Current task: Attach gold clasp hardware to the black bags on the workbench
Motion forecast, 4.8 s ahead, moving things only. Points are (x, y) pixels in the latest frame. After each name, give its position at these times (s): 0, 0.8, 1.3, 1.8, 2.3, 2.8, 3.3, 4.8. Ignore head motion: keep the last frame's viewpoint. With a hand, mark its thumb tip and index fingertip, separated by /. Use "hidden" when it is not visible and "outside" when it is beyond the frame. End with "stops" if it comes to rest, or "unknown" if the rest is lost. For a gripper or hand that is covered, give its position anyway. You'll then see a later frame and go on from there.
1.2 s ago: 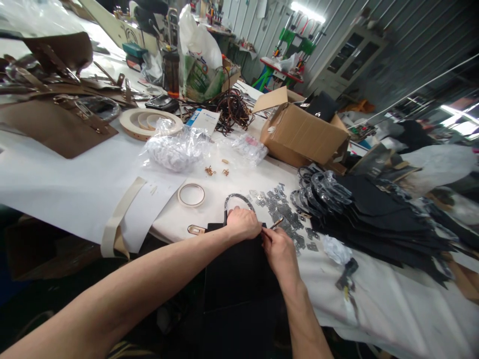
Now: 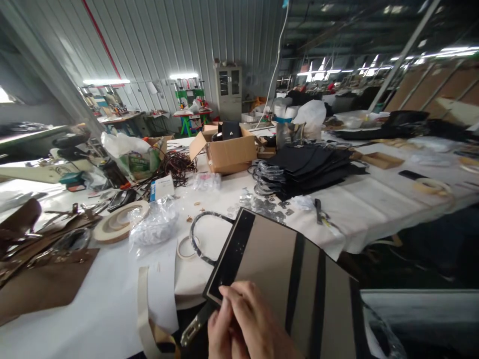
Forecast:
black and tan bag panel with handle: (281, 289) (253, 282) (255, 277) (254, 281) stops
square metal backing plate: hidden hidden hidden (271, 228) (248, 232) (230, 240) stops
left hand: (230, 300)/(239, 309) (210, 251)/(202, 239) (234, 252)/(230, 237) (234, 252)/(229, 236) (239, 256)/(228, 237) stops
right hand: (240, 324)/(220, 290) (233, 277)/(232, 255) (246, 268)/(240, 251) (272, 228)/(271, 227) (248, 232)/(248, 234) (230, 240)/(232, 244) (230, 240)/(232, 243) (230, 236)/(230, 238)

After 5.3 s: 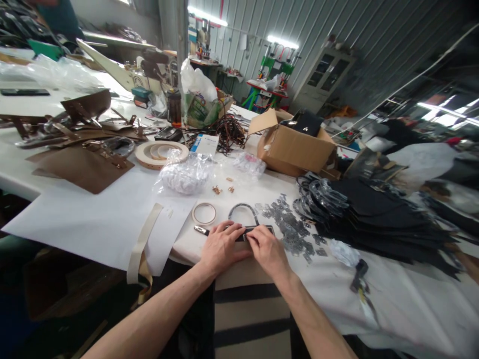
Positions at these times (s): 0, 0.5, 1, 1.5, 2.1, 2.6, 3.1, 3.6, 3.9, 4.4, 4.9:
black and tan bag panel with handle: (251, 291) (256, 286) (253, 279) (255, 270) (255, 266) (254, 265) (256, 264) (253, 249) (253, 249) (251, 282) (254, 296)
narrow metal backing plate: hidden hidden hidden hidden hidden hidden hidden hidden (282, 192) (291, 220) (290, 265)
left hand: (248, 253)/(245, 230) (248, 248)/(247, 227) (247, 249)/(247, 227) (246, 251)/(247, 228) (245, 252)/(246, 228) (244, 250)/(246, 227) (244, 250)/(245, 227) (243, 253)/(245, 228) (240, 251)/(245, 226) (246, 251)/(246, 227) (274, 246)/(266, 235)
right hand: (249, 236)/(245, 238) (337, 243)/(332, 237) (298, 224)/(295, 218) (283, 200)/(279, 196) (278, 202)/(275, 202) (280, 202)/(277, 203) (293, 191)/(291, 190) (281, 193)/(281, 192) (279, 192)/(284, 194) (290, 218)/(292, 221) (292, 266)/(294, 270)

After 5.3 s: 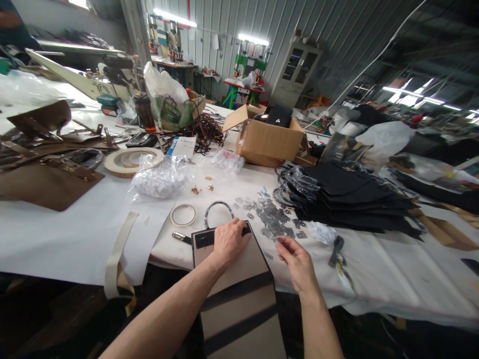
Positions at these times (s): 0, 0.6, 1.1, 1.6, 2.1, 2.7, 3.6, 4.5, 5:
black and tan bag panel with handle: (236, 289) (235, 284) (235, 289) (234, 288) (233, 287) (228, 294) (220, 296) (216, 293) (226, 286)
narrow metal backing plate: (277, 239) (262, 228) (248, 230) stops
narrow metal backing plate: hidden hidden hidden hidden (276, 234) (267, 254) (202, 245) stops
left hand: (249, 236)/(245, 230) (248, 236)/(244, 232) (248, 240)/(240, 230) (246, 239)/(240, 230) (244, 242)/(243, 228) (201, 253)/(200, 240) (200, 256)/(196, 240) (200, 253)/(196, 240) (220, 251)/(227, 238)
right hand: (277, 244)/(277, 239) (262, 232)/(260, 228) (249, 231)/(247, 232) (246, 230)/(244, 229) (273, 233)/(274, 232) (268, 258)/(270, 255) (199, 243)/(203, 245) (196, 240)/(197, 238) (318, 235)/(325, 234)

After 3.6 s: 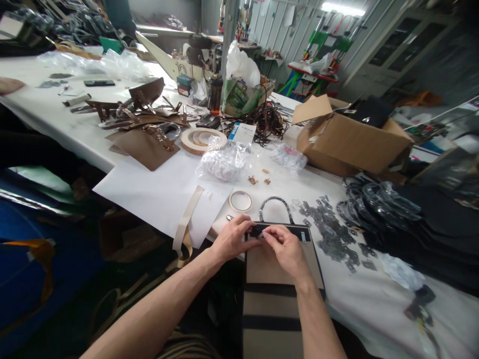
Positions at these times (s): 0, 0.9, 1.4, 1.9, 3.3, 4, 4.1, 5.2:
black and tan bag panel with handle: (281, 289) (277, 286) (291, 284) (288, 284) (287, 275) (302, 291) (302, 294) (288, 279)
dark metal hand tool: (419, 302) (419, 302) hidden hidden hidden (324, 205) (324, 205) (301, 197)
crumpled white plastic wad: (401, 272) (401, 272) (401, 272) (401, 272) hidden (402, 267) outside hidden
left hand: (261, 244)/(257, 227) (260, 241)/(257, 228) (284, 247)/(295, 238) (306, 259)/(308, 242) (306, 253)/(310, 239) (310, 255)/(316, 239) (311, 256)/(316, 239) (308, 258)/(309, 241)
right hand: (264, 232)/(263, 235) (258, 228)/(256, 225) (422, 276)/(427, 276) unknown

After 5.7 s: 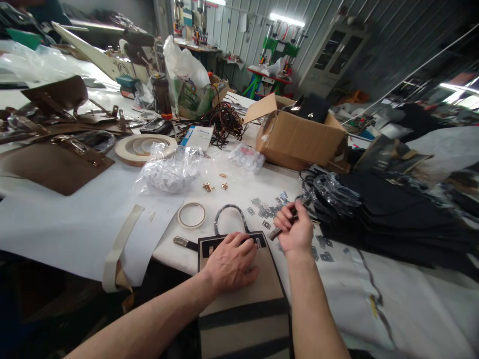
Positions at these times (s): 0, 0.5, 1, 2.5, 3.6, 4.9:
black and tan bag panel with handle: (242, 304) (243, 307) (238, 314) stops
dark metal hand tool: (284, 224) (269, 220) (272, 240) (284, 243) (264, 266) (251, 242)
left hand: (259, 271)/(259, 251) (258, 269)/(258, 253) (253, 272)/(253, 252) (237, 254)/(241, 246) (234, 251)/(237, 244) (232, 254)/(233, 249)
right hand: (296, 201)/(291, 208) (268, 197)/(272, 216) (267, 226)/(267, 241) (281, 223)/(279, 246) (267, 247)/(261, 269) (253, 220)/(255, 244)

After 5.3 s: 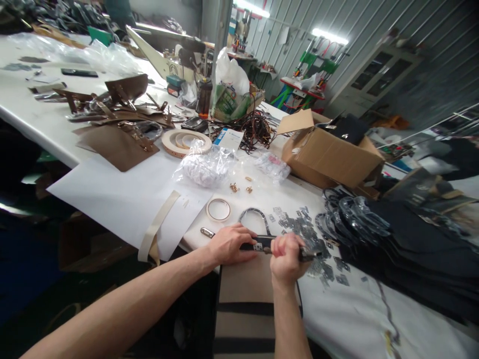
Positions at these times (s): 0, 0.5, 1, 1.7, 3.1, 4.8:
dark metal hand tool: (292, 252) (280, 262) (283, 235) (270, 246) (249, 261) (308, 277)
left hand: (256, 255)/(256, 247) (255, 257)/(255, 246) (257, 259)/(256, 240) (257, 258)/(257, 244) (234, 259)/(238, 239) (234, 262)/(240, 238)
right hand: (290, 232)/(288, 254) (278, 244)/(272, 263) (277, 216)/(277, 236) (274, 230)/(274, 251) (249, 242)/(243, 262) (296, 254)/(293, 276)

